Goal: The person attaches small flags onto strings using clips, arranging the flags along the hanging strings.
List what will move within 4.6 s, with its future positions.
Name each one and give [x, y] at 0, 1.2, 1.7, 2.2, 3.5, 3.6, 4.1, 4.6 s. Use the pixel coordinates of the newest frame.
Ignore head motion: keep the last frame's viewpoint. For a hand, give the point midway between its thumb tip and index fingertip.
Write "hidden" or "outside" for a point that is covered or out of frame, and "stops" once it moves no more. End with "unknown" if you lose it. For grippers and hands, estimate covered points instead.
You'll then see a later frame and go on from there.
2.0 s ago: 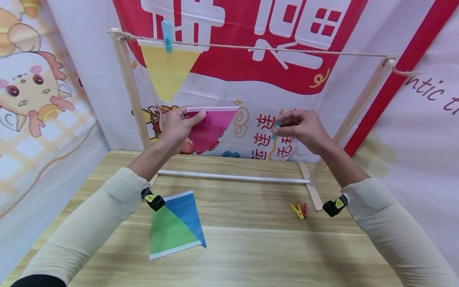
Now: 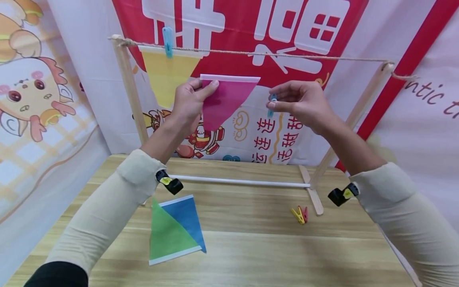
pink triangular flag: [224, 96] [227, 79] stops
light blue clip: [272, 106] [257, 77] [251, 58] [246, 35] [231, 49] stops
left hand: [214, 79] [216, 60] stops
right hand: [264, 98] [250, 67] [246, 44] [240, 18] [223, 28] [223, 30] [223, 33] [222, 34]

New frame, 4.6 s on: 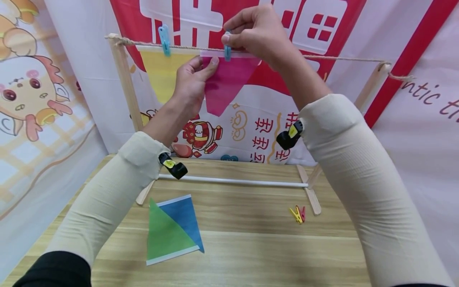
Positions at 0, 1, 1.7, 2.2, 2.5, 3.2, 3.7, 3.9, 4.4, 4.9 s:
left hand: [215, 56] [214, 70] [208, 81] [202, 89] [201, 94] [202, 103] [201, 116] [199, 122] [194, 139] [191, 157]
right hand: [219, 33] [237, 28] [249, 40] [253, 62] [254, 75] [258, 105] [262, 127] [266, 135] [271, 152] [274, 167]

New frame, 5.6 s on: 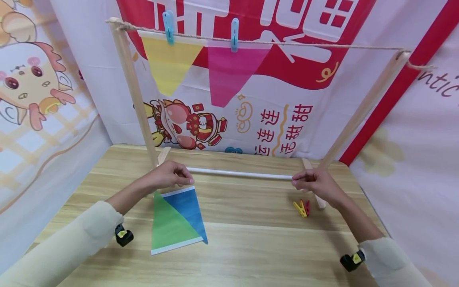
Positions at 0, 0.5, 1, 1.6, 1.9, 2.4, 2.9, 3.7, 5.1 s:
blue triangular flag: [189, 208] [189, 208] [189, 208] [188, 208] [189, 207] [191, 204] [197, 197] [199, 190] [206, 181]
yellow clip: [301, 209] [301, 209] [301, 209] [302, 211] [301, 209] [296, 200] [294, 194] [292, 189] [288, 178]
left hand: [190, 180] [181, 187] [179, 191] [177, 193] [177, 193] [180, 189] [186, 182] [189, 175] [204, 163]
right hand: [289, 181] [289, 192] [288, 200] [290, 205] [288, 202] [288, 193] [288, 187] [288, 181] [283, 171]

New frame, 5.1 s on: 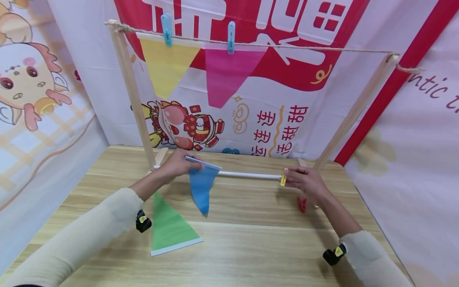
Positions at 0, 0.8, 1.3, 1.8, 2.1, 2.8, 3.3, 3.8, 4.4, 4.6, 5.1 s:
blue triangular flag: [203, 181] [207, 174] [210, 170] [216, 163] [220, 159] [223, 149] [228, 142] [235, 139] [240, 137] [243, 134] [248, 125]
yellow clip: [284, 177] [283, 167] [283, 162] [285, 154] [286, 151] [284, 143] [285, 136] [286, 128] [284, 119] [284, 114] [286, 104]
left hand: [202, 164] [206, 158] [208, 152] [212, 144] [214, 140] [215, 131] [219, 121] [226, 118] [231, 116] [234, 114] [239, 104]
right hand: [280, 171] [281, 162] [280, 156] [282, 148] [284, 144] [281, 135] [281, 129] [282, 121] [279, 111] [279, 107] [281, 96]

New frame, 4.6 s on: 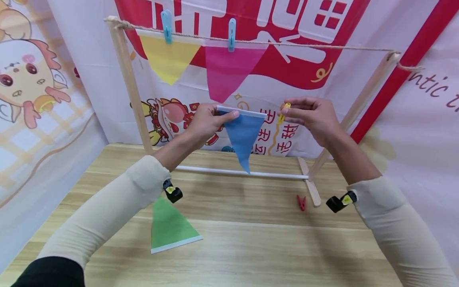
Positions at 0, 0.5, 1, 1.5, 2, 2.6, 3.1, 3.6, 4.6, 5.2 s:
blue triangular flag: [243, 132] [248, 123] [252, 118] [256, 112] [266, 104] [277, 97] [283, 94] [286, 90] [301, 83] [303, 80]
yellow clip: [284, 112] [286, 102] [288, 95] [291, 88] [292, 82] [299, 63] [303, 41] [303, 31] [302, 26] [298, 35]
left hand: [234, 112] [239, 102] [242, 96] [249, 88] [261, 82] [264, 72] [270, 67] [273, 63] [285, 54] [286, 52]
right hand: [279, 105] [282, 94] [285, 86] [288, 77] [290, 69] [298, 48] [304, 25] [304, 14] [299, 5] [295, 12]

